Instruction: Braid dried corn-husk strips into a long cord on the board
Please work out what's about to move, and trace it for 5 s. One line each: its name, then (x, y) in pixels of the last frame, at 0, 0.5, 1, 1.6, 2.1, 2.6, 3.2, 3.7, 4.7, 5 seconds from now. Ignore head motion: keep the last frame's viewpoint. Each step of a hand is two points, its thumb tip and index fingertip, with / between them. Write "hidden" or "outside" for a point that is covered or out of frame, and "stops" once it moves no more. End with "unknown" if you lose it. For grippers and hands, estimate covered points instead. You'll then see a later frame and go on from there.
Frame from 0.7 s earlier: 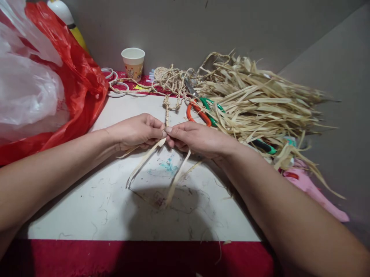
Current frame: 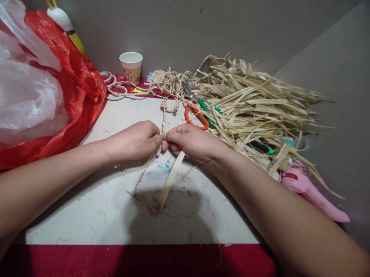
left hand: (163, 140)/(156, 152) (154, 150)/(155, 150) (170, 154)/(164, 170) (163, 137)/(165, 144) (165, 138)/(164, 148) (165, 140)/(162, 148) (164, 142)/(158, 148) (167, 140)/(161, 146) (163, 141)/(158, 149) (163, 142)/(153, 154)
right hand: (164, 140)/(167, 149) (160, 140)/(176, 147) (163, 136)/(166, 143) (163, 138)/(167, 144) (166, 142)/(165, 150) (171, 142)/(177, 149) (166, 153)/(166, 166) (168, 147)/(182, 163) (164, 141)/(174, 149) (162, 139)/(170, 147)

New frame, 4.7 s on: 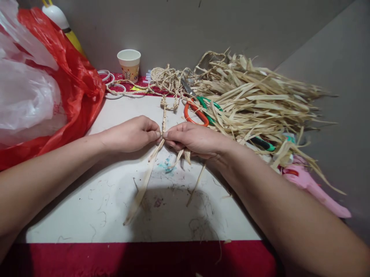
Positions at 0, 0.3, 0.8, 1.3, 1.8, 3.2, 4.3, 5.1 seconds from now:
left hand: (162, 139)/(157, 147) (162, 140)/(152, 152) (154, 156)/(156, 154) (157, 125)/(153, 132) (162, 140)/(163, 147) (165, 143)/(156, 147) (166, 140)/(160, 144) (163, 149)/(152, 158)
right hand: (163, 139)/(173, 147) (160, 137)/(169, 145) (159, 141)/(175, 145) (160, 138)/(162, 144) (161, 140)/(164, 146) (162, 153)/(166, 164) (160, 135)/(173, 146) (160, 141)/(172, 144)

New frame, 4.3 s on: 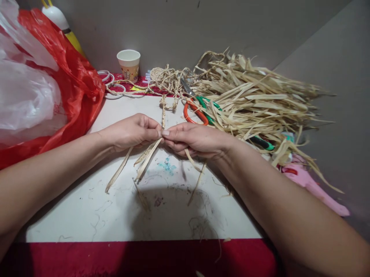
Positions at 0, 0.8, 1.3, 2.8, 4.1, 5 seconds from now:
left hand: (166, 139)/(159, 144) (162, 149)/(152, 157) unknown
right hand: (160, 135)/(172, 145) (159, 141)/(171, 144) (160, 140)/(161, 146) (166, 148)/(175, 154) (152, 175)/(174, 185) (162, 144)/(171, 153)

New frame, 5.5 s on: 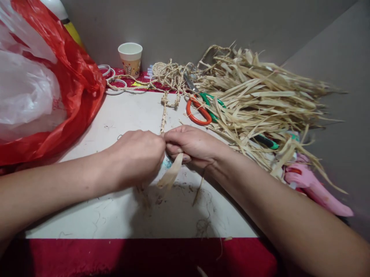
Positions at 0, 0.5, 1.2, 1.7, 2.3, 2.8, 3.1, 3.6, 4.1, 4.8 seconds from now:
left hand: (159, 154)/(154, 157) (162, 163)/(150, 163) (165, 142)/(166, 150) (164, 138)/(161, 148) (164, 144)/(157, 150) (165, 141)/(157, 148) (166, 144)/(158, 149) (167, 144)/(167, 150) (167, 142)/(164, 149) (169, 144)/(164, 152)
right hand: (159, 140)/(176, 148) (160, 140)/(161, 147) (161, 139)/(165, 150) (160, 144)/(167, 152) (168, 148)/(178, 152) (162, 149)/(166, 161) (163, 154)/(168, 163) (167, 127)/(172, 140) (164, 133)/(169, 140) (179, 63)/(180, 80)

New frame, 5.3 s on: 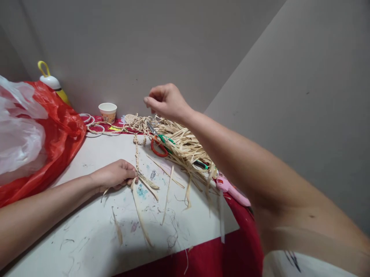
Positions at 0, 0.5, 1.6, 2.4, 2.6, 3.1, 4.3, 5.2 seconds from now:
long thin corn-husk strip: (168, 195) (167, 204) (168, 206) (140, 214) (141, 213) (174, 218) (167, 211) (157, 204)
left hand: (142, 175)/(139, 183) (142, 177)/(138, 184) (139, 177)/(136, 182) (139, 173)/(137, 175) (137, 172)/(137, 176) (139, 174)/(138, 178) (140, 177)/(138, 183) (135, 192)/(130, 195)
right hand: (146, 102)/(151, 112) (172, 198)/(168, 204) (146, 185)/(152, 187) (132, 181)/(135, 190) (132, 181)/(136, 189) (154, 191)/(155, 196) (137, 173)/(144, 181) (135, 175)/(144, 180)

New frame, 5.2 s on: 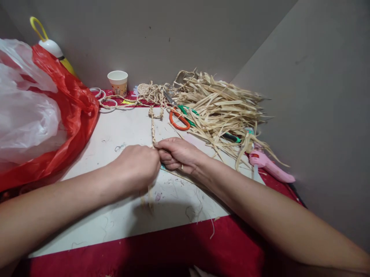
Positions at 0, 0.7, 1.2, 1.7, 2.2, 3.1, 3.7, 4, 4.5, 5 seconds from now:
long thin corn-husk strip: (182, 177) (182, 178) (186, 180) (189, 180) (186, 178) (163, 158) (191, 178) (185, 178) (182, 184) hidden
left hand: (156, 165)/(151, 168) (156, 146)/(157, 150) (153, 150)/(150, 157) (156, 149)/(151, 155) (154, 150)/(151, 155) (160, 149)/(152, 156) (160, 149)/(152, 155) (158, 151)/(154, 158) (153, 158)/(146, 162) (158, 176)/(151, 180)
right hand: (154, 148)/(164, 153) (153, 149)/(156, 155) (153, 149)/(156, 157) (158, 153)/(158, 160) (160, 152)/(163, 162) (158, 165)/(168, 178) (154, 149)/(165, 158) (155, 150)/(166, 155) (155, 151)/(165, 157) (156, 151)/(156, 155)

